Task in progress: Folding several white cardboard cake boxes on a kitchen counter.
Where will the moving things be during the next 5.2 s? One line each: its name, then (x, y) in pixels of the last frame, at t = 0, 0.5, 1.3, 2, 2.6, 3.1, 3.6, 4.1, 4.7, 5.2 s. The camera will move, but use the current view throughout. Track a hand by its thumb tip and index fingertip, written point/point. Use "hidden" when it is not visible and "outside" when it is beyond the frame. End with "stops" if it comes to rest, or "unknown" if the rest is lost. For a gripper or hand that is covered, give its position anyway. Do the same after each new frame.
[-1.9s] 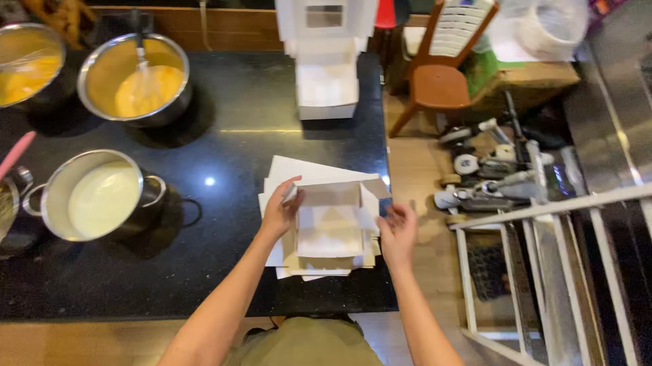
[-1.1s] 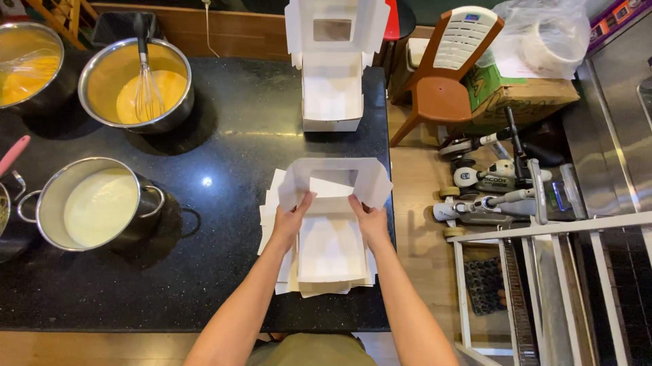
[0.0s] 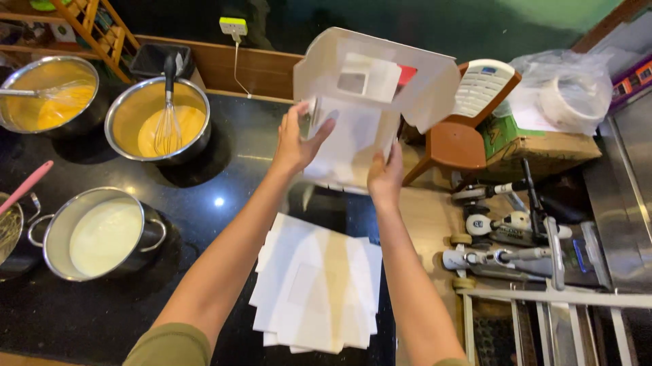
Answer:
folded white cake box: (357, 117) (346, 104) (339, 115) (323, 118) (327, 118) (326, 117) (327, 112) (330, 109) (346, 115) (342, 136)
left hand: (333, 126)/(308, 103) (316, 135)/(313, 119) (310, 144)/(307, 127) (299, 142)/(298, 132) (300, 144)/(294, 129) (302, 145)/(294, 132) (301, 140)/(294, 126) (304, 137)/(294, 122) (325, 159)/(307, 133) (313, 180)/(285, 155)
right hand: (378, 151)/(383, 136) (370, 133)/(378, 123) (365, 135)/(373, 131) (347, 151)/(364, 125) (358, 141)/(362, 135) (360, 143)/(362, 136) (358, 139)/(358, 134) (355, 141)/(358, 134) (371, 141)/(374, 137) (363, 159)/(378, 153)

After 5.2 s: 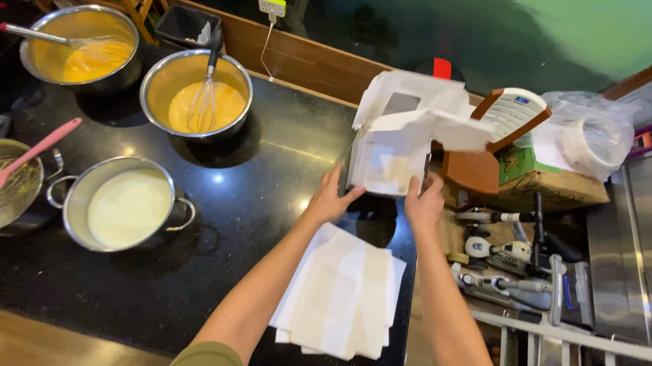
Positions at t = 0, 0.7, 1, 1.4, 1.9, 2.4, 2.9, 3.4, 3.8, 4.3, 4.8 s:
folded white cake box: (394, 150) (395, 144) (399, 143) (405, 147) (408, 150) (405, 150) (408, 154) (392, 151) stops
white windowed cake box blank: (339, 290) (339, 290) (339, 290) (339, 290) (339, 290) (339, 290) (339, 290) (339, 290) (339, 291) (330, 298) (327, 312)
left hand: (362, 189)/(336, 158) (332, 196)/(334, 181) (352, 169)/(348, 161) (360, 165)/(352, 163) (360, 167)/(354, 158) (362, 172)/(354, 162) (333, 179)/(334, 172) (287, 280)/(277, 262) (292, 325)/(278, 297) (286, 334)/(266, 299) outside/(262, 328)
right hand: (414, 178)/(428, 175) (401, 171)/(421, 165) (361, 170)/(371, 171) (369, 169)/(379, 169) (368, 169)/(376, 170) (366, 171)/(377, 167) (364, 179)/(374, 166) (377, 208)/(386, 202) (359, 329)/(378, 320) (370, 341)/(388, 332) (370, 355)/(374, 335)

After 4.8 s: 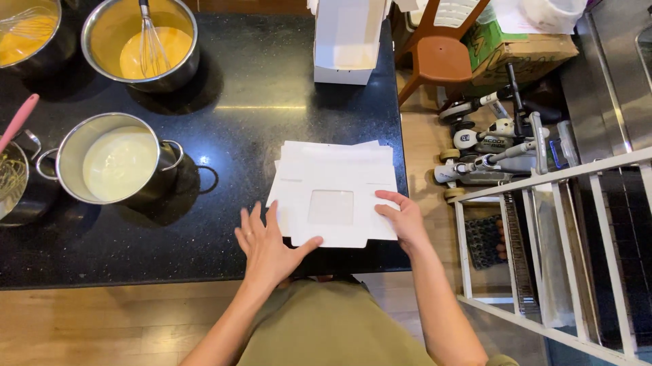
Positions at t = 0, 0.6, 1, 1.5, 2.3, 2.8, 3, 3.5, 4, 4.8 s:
white windowed cake box blank: (334, 198) (333, 207) (325, 220) (328, 234) (331, 238) (333, 239) (330, 232) (324, 225) (324, 221) (319, 194)
left hand: (318, 241)/(271, 201) (330, 224)/(335, 217) (311, 126)/(315, 118) (318, 141)/(322, 135) (315, 149)/(315, 143) (314, 154)/(317, 151) (313, 147)/(314, 144) (307, 142)/(307, 134) (304, 166)/(312, 157) (284, 127)/(264, 96)
right hand: (376, 209)/(376, 195) (393, 190)/(387, 179) (375, 249)/(386, 216) (340, 142)/(340, 126) (332, 148)/(333, 144) (337, 182)/(336, 161) (327, 210)/(330, 181) (325, 220)/(326, 191) (318, 200)/(319, 177) (350, 277)/(329, 236)

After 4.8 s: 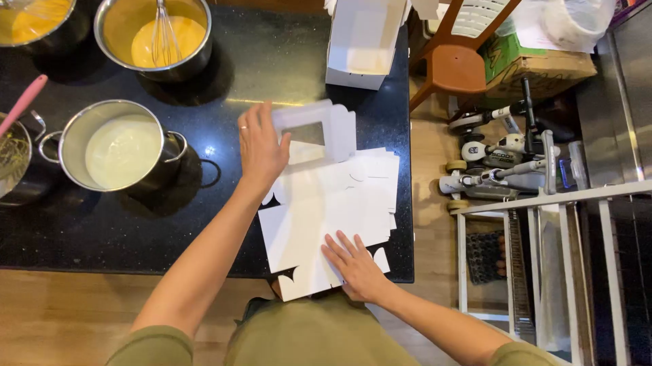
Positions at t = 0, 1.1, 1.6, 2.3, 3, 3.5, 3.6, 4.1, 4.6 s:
white windowed cake box blank: (318, 203) (312, 159) (308, 165) (299, 197) (260, 216) (262, 219) stops
left hand: (287, 134)/(268, 102) (288, 223)/(284, 209) (259, 171)/(241, 164) (273, 189)/(262, 177) (219, 218)/(219, 220) stops
right hand: (343, 290)/(325, 247) (314, 216)/(322, 212) (338, 177)/(347, 170) (304, 184)/(309, 168) (337, 179)/(348, 162) (334, 160)/(342, 152) (335, 156)/(343, 154) (332, 158)/(340, 152) (333, 161)/(340, 153)

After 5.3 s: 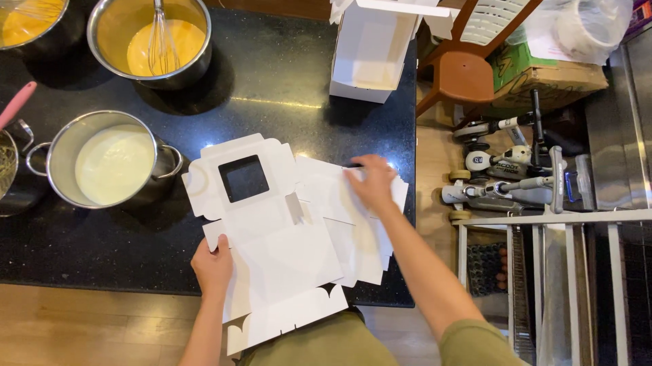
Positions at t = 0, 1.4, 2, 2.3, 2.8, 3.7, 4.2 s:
white windowed cake box blank: (267, 236) (275, 234) (269, 233) (264, 242) (280, 227) (326, 188) (323, 197)
stack of flat white box blanks: (351, 220) (357, 217) (358, 206) (314, 127) (347, 175) (365, 191) (365, 191)
left hand: (223, 236)/(221, 236) (229, 236)/(226, 235) (224, 235)/(222, 229) (215, 244)/(214, 238) (226, 226)/(227, 220) (297, 182)/(289, 162) (295, 153)/(278, 147)
right hand: (347, 174)/(353, 163) (345, 215)/(357, 172) (359, 197)/(377, 176) (328, 130)/(347, 120) (331, 149)/(334, 141) (357, 179)/(373, 177) (357, 153)/(369, 153)

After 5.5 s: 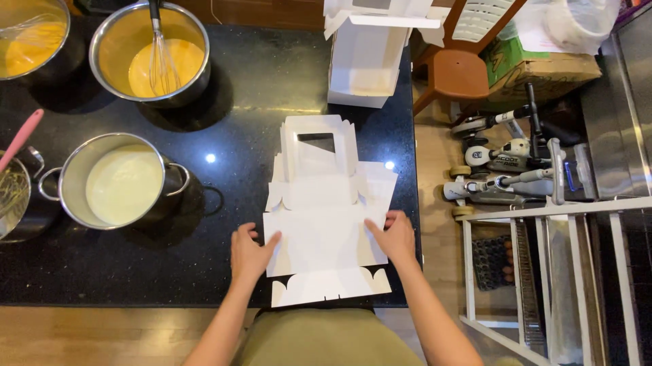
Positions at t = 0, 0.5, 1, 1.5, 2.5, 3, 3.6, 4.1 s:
white windowed cake box blank: (321, 210) (331, 199) (328, 194) (320, 188) (322, 194) (320, 193) (310, 188) (312, 185)
left hand: (277, 233)/(253, 226) (291, 236)/(275, 221) (336, 248)/(313, 218) (283, 261)/(260, 243) (279, 277)/(262, 267) (373, 231)/(354, 220) (351, 221)/(347, 223) (350, 223)/(346, 230)
right hand: (367, 223)/(390, 216) (371, 229)/(395, 220) (340, 245)/(355, 213) (360, 255)/(390, 243) (360, 273)/(366, 267) (364, 266)/(361, 265) (365, 246)/(363, 240) (357, 242)/(357, 232)

